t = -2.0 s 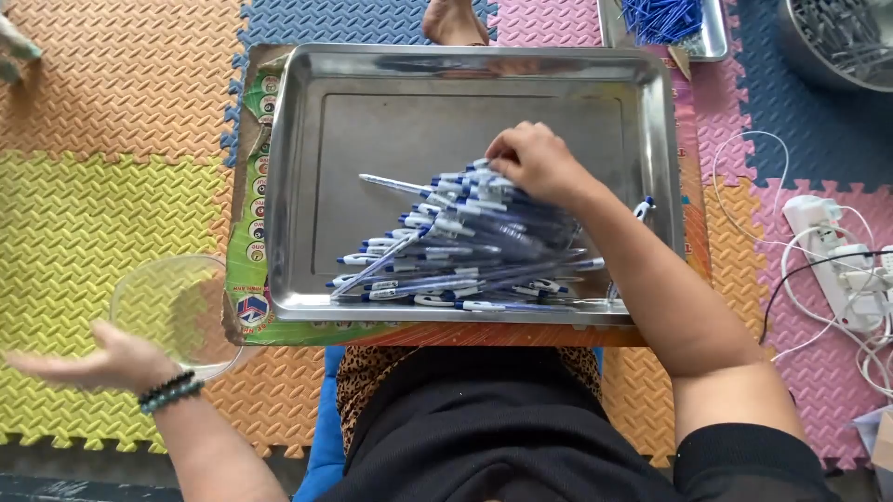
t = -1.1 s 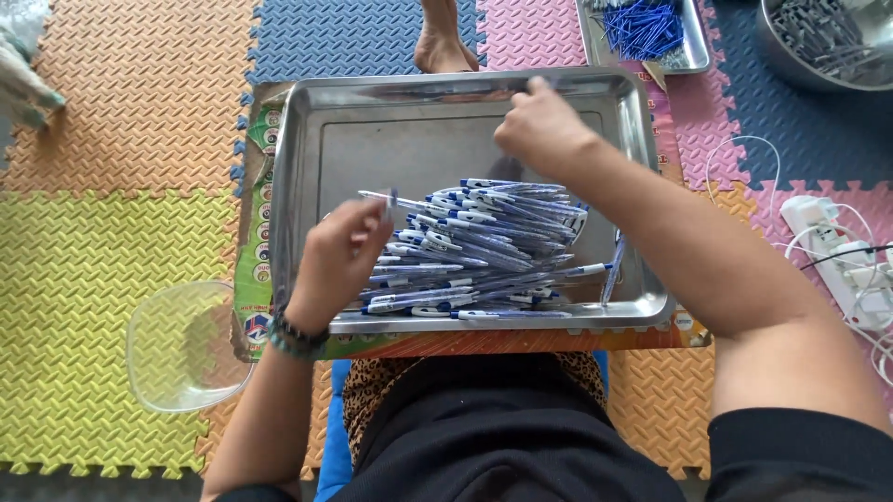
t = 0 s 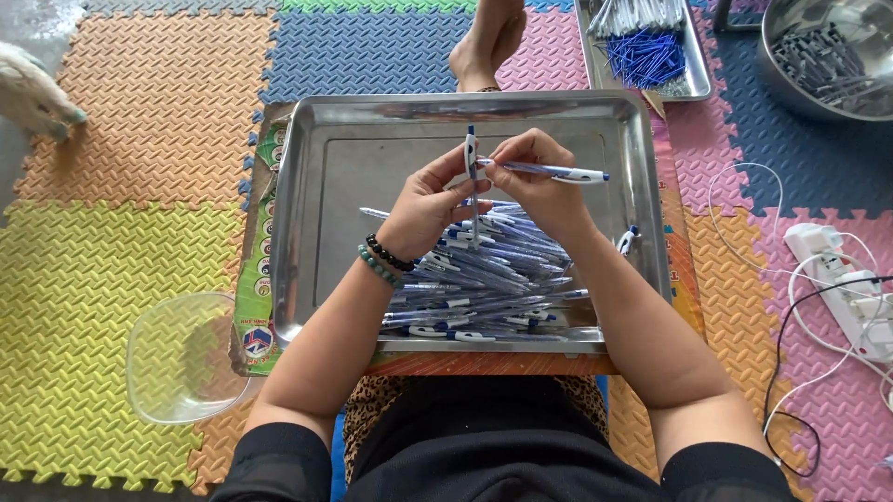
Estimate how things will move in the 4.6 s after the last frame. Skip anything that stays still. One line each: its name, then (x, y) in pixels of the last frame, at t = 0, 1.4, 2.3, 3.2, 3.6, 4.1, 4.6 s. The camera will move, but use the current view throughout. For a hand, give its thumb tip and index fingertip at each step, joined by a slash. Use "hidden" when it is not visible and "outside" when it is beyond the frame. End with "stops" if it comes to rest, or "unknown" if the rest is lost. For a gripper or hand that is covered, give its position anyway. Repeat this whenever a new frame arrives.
white and clear pen: (472, 181) (474, 185) (472, 207) (451, 215) (444, 217) (422, 207) (368, 138)
white and clear pen: (548, 172) (561, 134) hidden hidden hidden hidden hidden
thin blue ink refill: hidden hidden hidden (494, 160) (487, 160) (495, 162) (589, 122)
short dark blue pen plunger: (470, 131) (476, 139) hidden (518, 149) (521, 138) (488, 171) (450, 208)
left hand: (470, 183)/(471, 144) (472, 183)/(472, 145) (477, 195)/(485, 158) (456, 201)/(468, 160) (449, 195)/(466, 170) (450, 187)/(468, 175) (358, 145)/(341, 135)
right hand: (488, 170)/(500, 160) (528, 130)/(540, 131) (494, 145)/(486, 148) (540, 125)/(531, 125) (545, 117)/(537, 124) (500, 151)/(487, 163) (588, 112)/(587, 112)

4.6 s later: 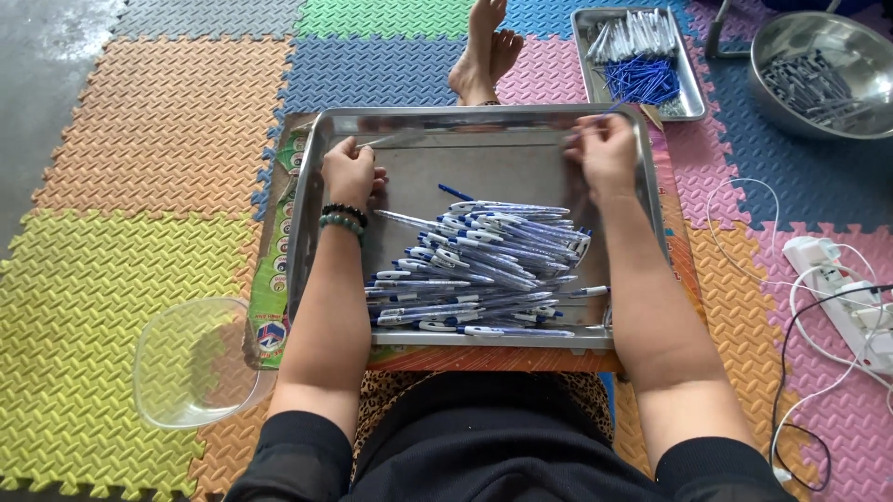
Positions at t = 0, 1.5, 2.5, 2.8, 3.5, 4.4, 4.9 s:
thin blue ink refill: (589, 127) (518, 147) (512, 165) (507, 169) (524, 134) (523, 155) (531, 154)
left hand: (367, 148)/(351, 139) (438, 146)/(448, 127) (452, 152)/(452, 115) (454, 152)/(454, 115) (448, 145)/(457, 117) (455, 155)/(464, 129) (458, 157)/(463, 132)
right hand: (588, 118)/(586, 118) (478, 166)/(483, 159) (467, 171)/(478, 162) (466, 174)/(475, 165) (520, 127)/(499, 149) (476, 168)/(478, 161) (487, 163)/(490, 156)

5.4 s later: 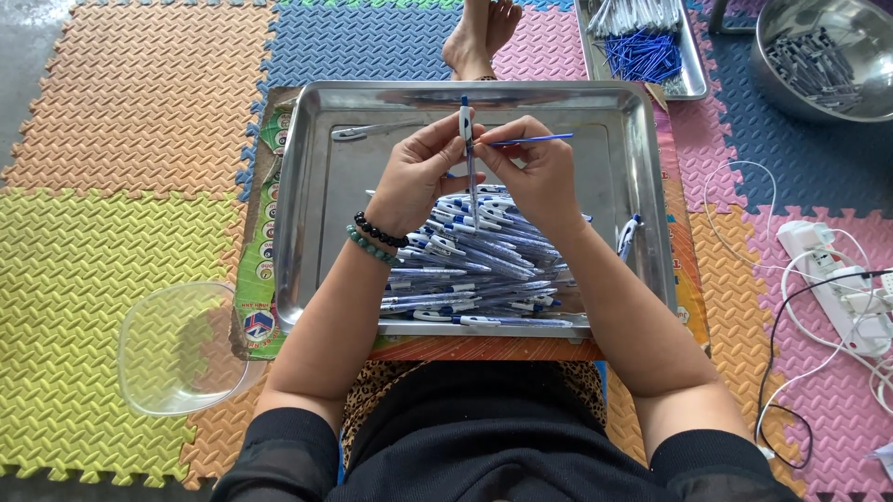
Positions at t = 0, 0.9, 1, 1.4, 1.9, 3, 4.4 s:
white and clear pen: (470, 162) (475, 176) (481, 180) (466, 216) (439, 204) (383, 132) (374, 148)
white and clear pen: hidden hidden hidden hidden hidden (520, 189) (487, 150)
thin blue ink refill: (527, 139) (562, 121) (555, 118) (592, 109) (554, 122) (585, 112) (538, 114)
thin blue ink refill: hidden hidden hidden (511, 149) (483, 137) (502, 135) (502, 135)
short dark blue pen plunger: (465, 102) (478, 116) (490, 120) (533, 116) (509, 123) (496, 122) (496, 122)
left hand: (460, 141)/(467, 111) (470, 146)/(478, 127) (477, 153)/(488, 135) (477, 188)/(493, 164) (447, 171)/(465, 151) (357, 117)/(348, 117) (462, 140)/(461, 118)
right hand: (479, 147)/(482, 136) (516, 120)/(506, 109) (514, 115)/(499, 115) (557, 89)/(544, 98) (535, 99)/(525, 127) (592, 95)/(587, 100) (505, 133)/(511, 129)

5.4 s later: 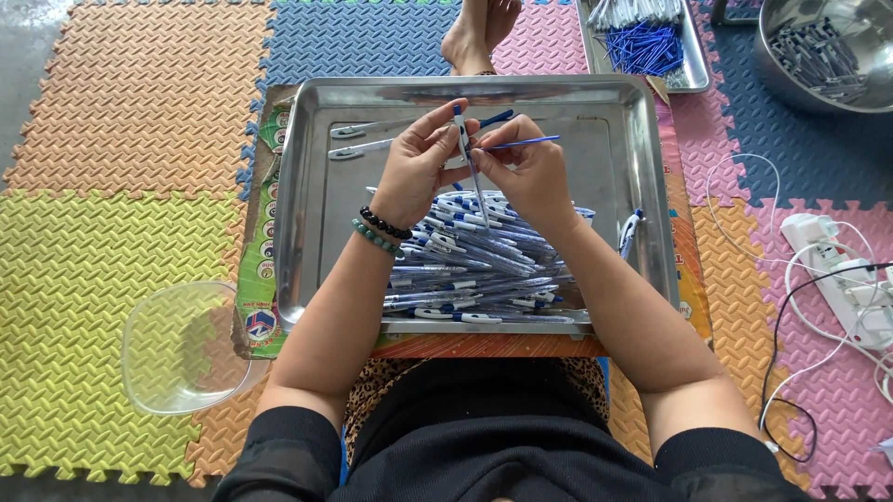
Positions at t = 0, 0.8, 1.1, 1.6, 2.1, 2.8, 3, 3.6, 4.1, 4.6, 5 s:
white and clear pen: (470, 163) (469, 168) (477, 186) (470, 221) (467, 185) (442, 168) (437, 166) (389, 141) (379, 149) stops
thin blue ink refill: (518, 144) (500, 175) (552, 127) (589, 119) (528, 145) (580, 126) (606, 111) (535, 151) (480, 181) (588, 74) (556, 138)
thin blue ink refill: hidden hidden hidden hidden hidden (503, 136) (539, 131) hidden hidden (522, 178) (522, 178)
short dark blue pen plunger: (458, 110) (459, 113) (484, 128) (526, 125) (536, 149) (550, 183) stops
left hand: (451, 131)/(458, 101) (456, 135)/(461, 115) (472, 149)/(479, 133) (487, 184)/(497, 171) (463, 152)/(473, 150) (454, 142)/(468, 138) (448, 141)/(463, 137) (368, 124)/(366, 129) (349, 143)/(343, 149) (429, 184)/(439, 175) (424, 199)/(433, 190)
right hand: (473, 153)/(482, 142) (467, 162)/(464, 151) (509, 137)/(499, 126) (548, 95)/(535, 101) (490, 133)/(479, 160) (550, 113)/(540, 124) (577, 98)/(569, 110) (518, 140)/(519, 141) (497, 186)/(504, 184) (599, 100)/(604, 99) (573, 161)/(573, 149)

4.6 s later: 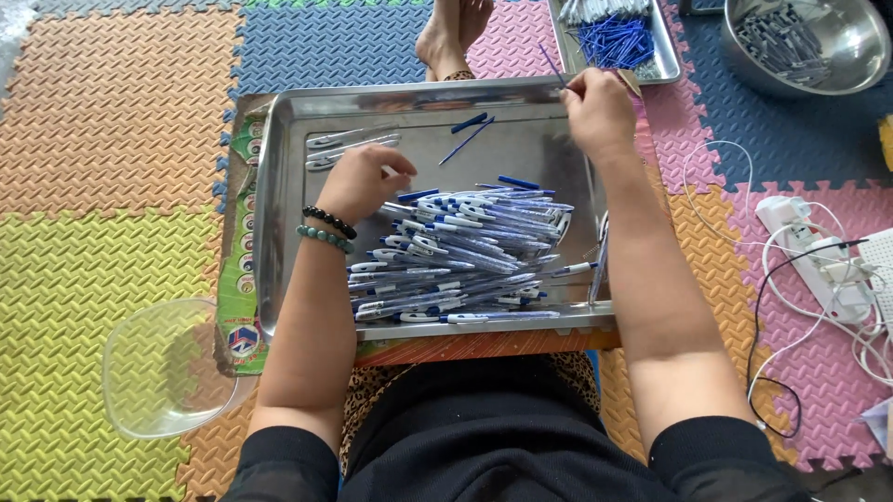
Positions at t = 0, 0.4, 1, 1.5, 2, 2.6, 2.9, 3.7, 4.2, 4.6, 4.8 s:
white and clear pen: hidden hidden hidden hidden (465, 184) (465, 184) (465, 184) (465, 182) (416, 141) (435, 166) (450, 179)
thin blue ink refill: (554, 68) (526, 134) (509, 165) (506, 176) (527, 151) (562, 243) (573, 110) (519, 108) (485, 107) (504, 95) (511, 113)
short dark blue pen plunger: (417, 194) (428, 186) (416, 156) (416, 156) (416, 156) (416, 156) (416, 156) (416, 156) (416, 156) hidden hidden
short dark blue pen plunger: (519, 183) (519, 183) (519, 183) (519, 183) (519, 183) (519, 183) (519, 183) (485, 148) (488, 149) hidden hidden
short dark blue pen plunger: hidden hidden hidden hidden hidden hidden hidden hidden (388, 111) (416, 114) (451, 125)
left hand: (403, 187)/(412, 177) (399, 202)/(407, 192) (310, 166)/(316, 151) (466, 221)/(473, 194) (473, 242)/(480, 215) (421, 176)/(425, 167) (387, 161)/(395, 148) (414, 187)/(419, 176) (401, 121)/(397, 104) (418, 125)/(423, 112) (445, 148)/(453, 131)
right hand: (567, 94)/(572, 92) (544, 156)/(543, 143) (528, 181)/(529, 180) (530, 194)/(527, 189) (544, 173)/(545, 165) (586, 248)/(582, 238) (586, 139)/(587, 131) (494, 155)/(498, 149) (496, 136)/(497, 133) (471, 126)/(469, 116) (472, 135)/(473, 131)

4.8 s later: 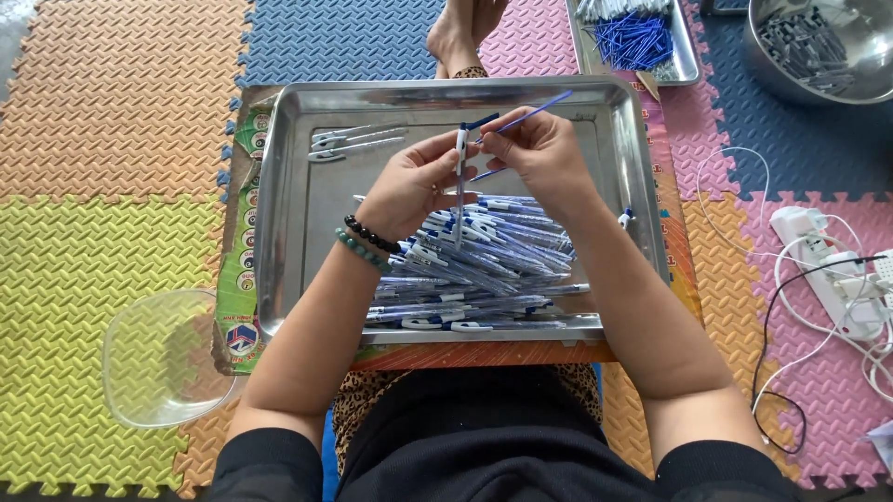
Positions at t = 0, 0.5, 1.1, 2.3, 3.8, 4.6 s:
white and clear pen: (460, 183) (462, 182) (464, 183) (473, 217) (428, 191) (356, 146)
thin blue ink refill: (527, 116) (514, 139) (509, 145) (495, 135) (506, 147) (621, 98)
short dark blue pen plunger: (463, 125) (459, 126) (457, 128) hidden hidden (479, 189)
left hand: (456, 150)/(465, 131) (450, 154)/(461, 131) (448, 155)/(459, 133) (477, 185)/(486, 173) (441, 160)/(450, 156) (347, 145)/(327, 126)
right hand: (486, 137)/(486, 133) (466, 159)/(472, 148) (466, 164)/(469, 153) (487, 148)/(496, 163) (507, 141)/(500, 147) (611, 99)/(614, 101)

